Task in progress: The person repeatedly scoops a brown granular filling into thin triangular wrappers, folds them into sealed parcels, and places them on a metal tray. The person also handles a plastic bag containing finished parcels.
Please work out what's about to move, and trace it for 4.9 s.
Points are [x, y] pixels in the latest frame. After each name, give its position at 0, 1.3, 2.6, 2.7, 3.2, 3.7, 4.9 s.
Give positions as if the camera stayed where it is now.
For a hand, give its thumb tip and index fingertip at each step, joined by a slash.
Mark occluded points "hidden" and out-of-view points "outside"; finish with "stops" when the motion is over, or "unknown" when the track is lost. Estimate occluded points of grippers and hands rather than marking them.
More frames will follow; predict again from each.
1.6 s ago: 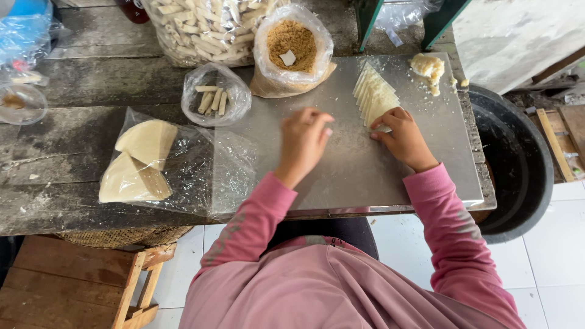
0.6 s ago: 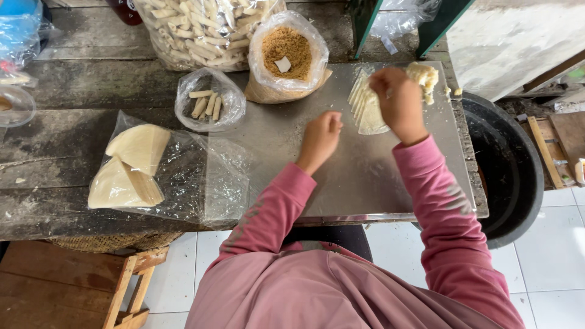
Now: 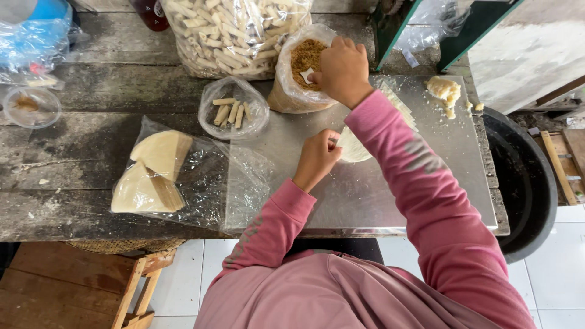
small white and teal scoop: [308, 76] [311, 62] [352, 149] [356, 150] [359, 73] [320, 67] [320, 67]
left hand: [340, 147]/[337, 139] [335, 146]/[332, 135] [333, 150]/[332, 140] [333, 150]/[333, 139] [338, 146]/[335, 140] [345, 150]/[340, 139] [341, 159]/[343, 154]
right hand: [309, 79]/[326, 69] [312, 56]/[311, 54] [357, 144]/[355, 142] [362, 148]/[359, 145] [372, 68]/[372, 67] [360, 139]/[366, 131] [351, 165]/[347, 152]

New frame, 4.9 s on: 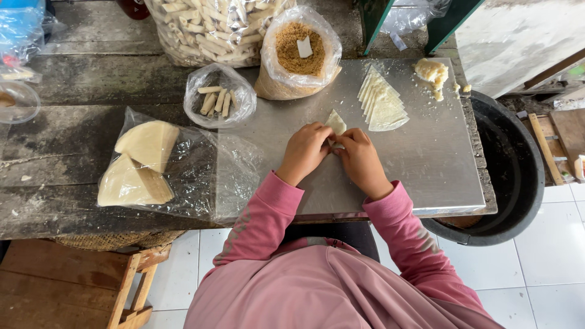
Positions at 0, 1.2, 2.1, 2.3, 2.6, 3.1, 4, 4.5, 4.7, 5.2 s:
thin triangular wrapper: [388, 111] [388, 111] [388, 111] [388, 111] [388, 111] [388, 111] [384, 107] [388, 98] [342, 133] [337, 134]
left hand: [328, 145]/[329, 140] [333, 134]/[327, 132] [329, 125]/[326, 124] [330, 129]/[328, 127] [327, 132]/[322, 126] [330, 123]/[323, 120] [321, 136]/[328, 130] [350, 124]/[352, 121] [325, 116]/[328, 126] [321, 136]/[320, 129]
right hand: [337, 151]/[333, 138] [339, 134]/[342, 130] [338, 124]/[341, 118] [338, 131]/[339, 127] [338, 133]/[343, 127] [348, 101]/[354, 99] [372, 134]/[374, 126] [391, 84]/[387, 82] [343, 116]/[339, 114] [301, 45]/[291, 39]

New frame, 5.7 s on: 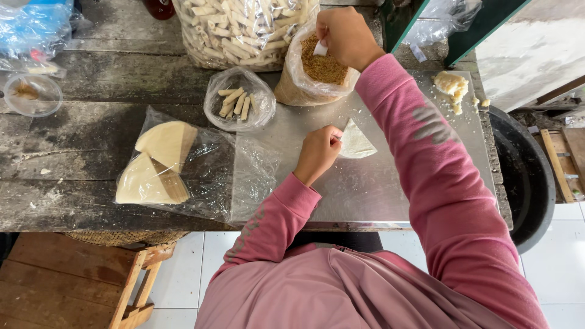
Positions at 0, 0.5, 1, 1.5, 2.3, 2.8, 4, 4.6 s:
small white and teal scoop: [321, 48] [317, 53] [320, 60] [367, 86] [338, 65] [318, 51] stops
left hand: [337, 141]/[339, 136] [344, 145]/[340, 136] [341, 145]/[339, 136] [343, 146]/[341, 137] [343, 147]/[341, 137] [348, 140]/[347, 134] [354, 158]/[349, 149] [351, 148]/[347, 150]
right hand: [327, 38]/[324, 36] [318, 45]/[316, 42] [323, 51]/[322, 47] [381, 76]/[379, 75] [377, 149]/[371, 144] [349, 48]/[360, 34] [365, 150]/[370, 142] [358, 160]/[358, 148]

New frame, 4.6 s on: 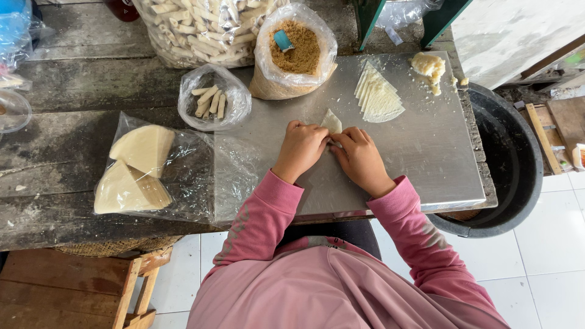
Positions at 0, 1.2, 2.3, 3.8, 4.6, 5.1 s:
thin triangular wrapper: [331, 128] [329, 130] [330, 131] [209, 90] hidden hidden
left hand: [327, 138]/[324, 140] [325, 134]/[320, 130] [326, 132]/[321, 128] [208, 92]/[200, 96] [360, 120]/[360, 114] [368, 98]/[367, 95]
right hand: [334, 149]/[333, 137] [333, 134]/[337, 131] [335, 131]/[338, 126] [398, 108]/[402, 105] [370, 125]/[373, 118] [398, 74]/[397, 72]

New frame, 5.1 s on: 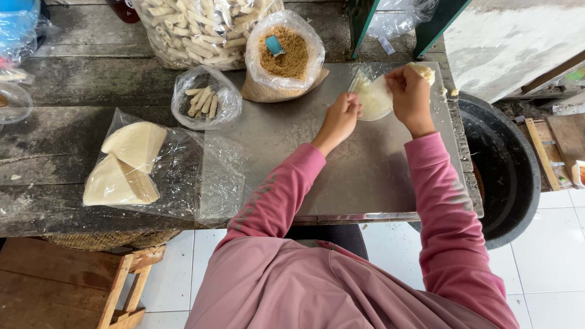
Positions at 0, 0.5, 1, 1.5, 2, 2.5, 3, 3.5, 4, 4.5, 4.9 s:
small white and teal scoop: [273, 45] [273, 45] [272, 43] [275, 39] [277, 48] [280, 50] [332, 59] [356, 125] [337, 132] [330, 136] [313, 104]
thin triangular wrapper: [375, 101] [329, 139] [328, 135] [326, 134] [327, 133] [327, 134] [331, 133] stops
left hand: [359, 101]/[360, 99] [321, 137]/[316, 129] [315, 136]/[314, 127] [316, 136]/[313, 126] [317, 136]/[314, 126] [318, 138]/[314, 127] [317, 136]/[318, 126] stops
right hand: [389, 79]/[388, 77] [335, 131]/[330, 127] [285, 47]/[274, 34] [278, 31]/[276, 28] [276, 43]/[276, 41] [280, 43]/[282, 43] [337, 49]/[339, 48] [362, 116]/[362, 115] [341, 123]/[341, 122] [337, 129]/[335, 125] [354, 114]/[354, 111]

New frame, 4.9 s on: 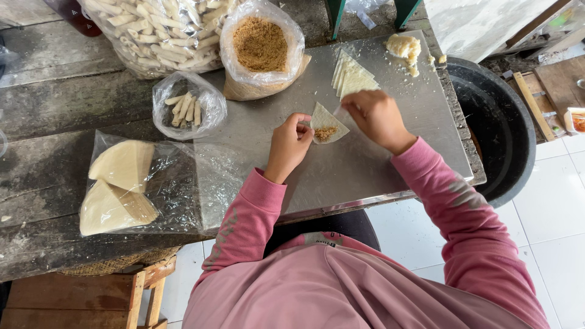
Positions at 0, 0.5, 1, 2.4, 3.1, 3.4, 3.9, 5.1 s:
small white and teal scoop: [300, 99] [268, 57] stops
left hand: [311, 130]/[308, 119] [316, 132]/[314, 120] [322, 132]/[318, 127] [325, 130]/[317, 127] [323, 128]/[316, 126] [321, 130]/[317, 130] stops
right hand: [345, 104]/[344, 101] [290, 40]/[294, 32] [345, 132]/[347, 126] [325, 132]/[328, 123] [326, 128]/[332, 124] [331, 129]/[331, 124] [327, 128]/[328, 122] [327, 126]/[328, 121]

